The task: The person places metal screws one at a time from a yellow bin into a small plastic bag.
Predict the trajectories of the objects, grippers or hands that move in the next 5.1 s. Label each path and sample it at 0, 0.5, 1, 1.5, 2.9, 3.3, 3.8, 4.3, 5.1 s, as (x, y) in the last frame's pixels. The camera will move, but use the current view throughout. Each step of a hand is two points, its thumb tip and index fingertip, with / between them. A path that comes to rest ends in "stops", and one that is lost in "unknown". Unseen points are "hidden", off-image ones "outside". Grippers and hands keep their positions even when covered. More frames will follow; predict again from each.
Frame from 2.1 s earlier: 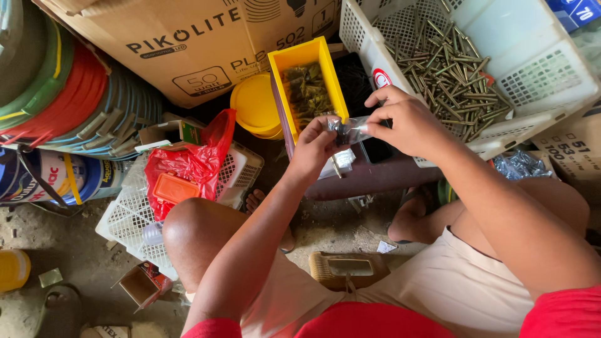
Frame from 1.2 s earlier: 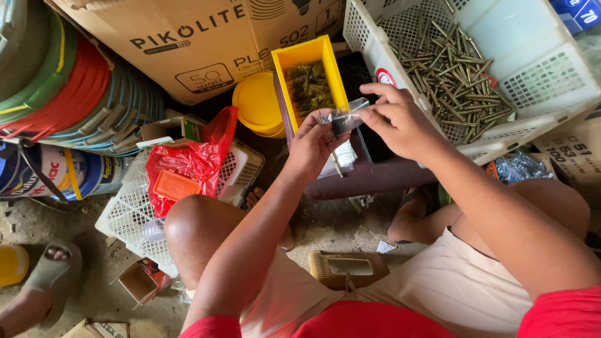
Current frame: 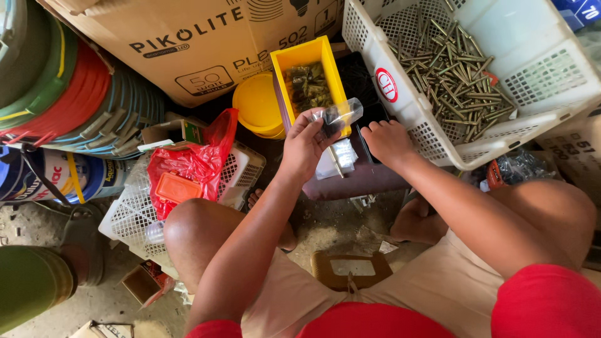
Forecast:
small clear plastic bag of screws: (339, 116) (340, 117) (340, 117) (344, 119) (351, 123) (349, 125) (344, 125) stops
small dark metal screw: hidden hidden hidden (390, 91) (385, 88) (357, 112) hidden hidden hidden
left hand: (320, 121)/(323, 111) (318, 120)/(323, 109) (318, 119)/(323, 109) (321, 120)/(326, 111) (331, 122)/(337, 114) (332, 122)/(338, 114) (330, 122)/(336, 113) (341, 130)/(340, 111) (350, 133)/(346, 115)
right hand: (371, 137)/(370, 134) (370, 136)/(371, 134) (377, 132)/(374, 132) (388, 103)/(379, 101) (381, 104)/(381, 80) (361, 113)/(364, 109) (358, 122)/(352, 116) (355, 132)/(350, 118) (357, 125)/(351, 118)

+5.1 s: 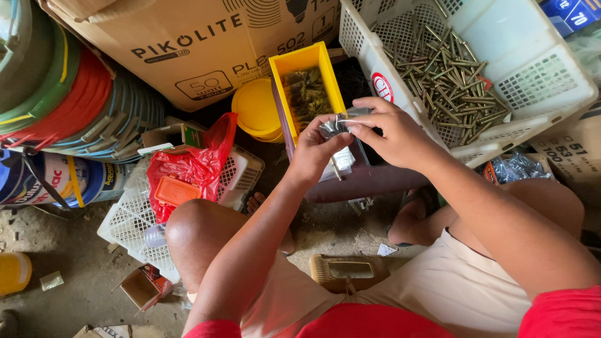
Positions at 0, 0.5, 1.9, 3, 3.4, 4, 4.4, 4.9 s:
small clear plastic bag of screws: (342, 124) (352, 117) (347, 128) (338, 118) (338, 120) (337, 119) (337, 119) (343, 119)
small dark metal screw: hidden hidden hidden hidden hidden (373, 134) (375, 119) (366, 105)
left hand: (346, 136)/(342, 118) (330, 124)/(343, 115) (331, 127)/(337, 115) (313, 123)/(321, 114) (315, 124)/(322, 112) stops
right hand: (353, 127)/(347, 121) (363, 115)/(356, 114) (352, 135)/(344, 120) (381, 149)/(371, 150) (378, 147)/(377, 150) (375, 135)/(372, 133) (374, 124)/(372, 120) (376, 111)/(372, 101)

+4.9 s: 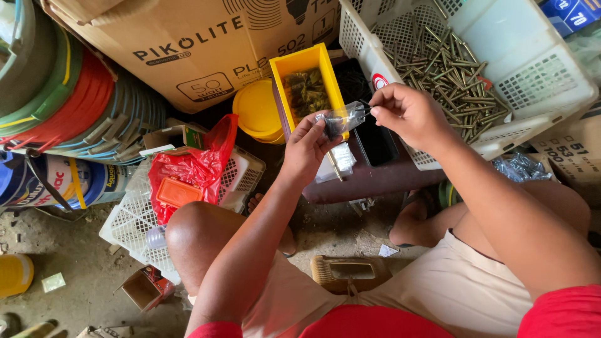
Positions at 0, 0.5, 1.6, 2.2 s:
small dark metal screw: (366, 105) (361, 120) hidden hidden
right hand: (376, 111)/(372, 102) (371, 121)/(370, 118) (360, 133)/(362, 126) (354, 121)/(352, 119)

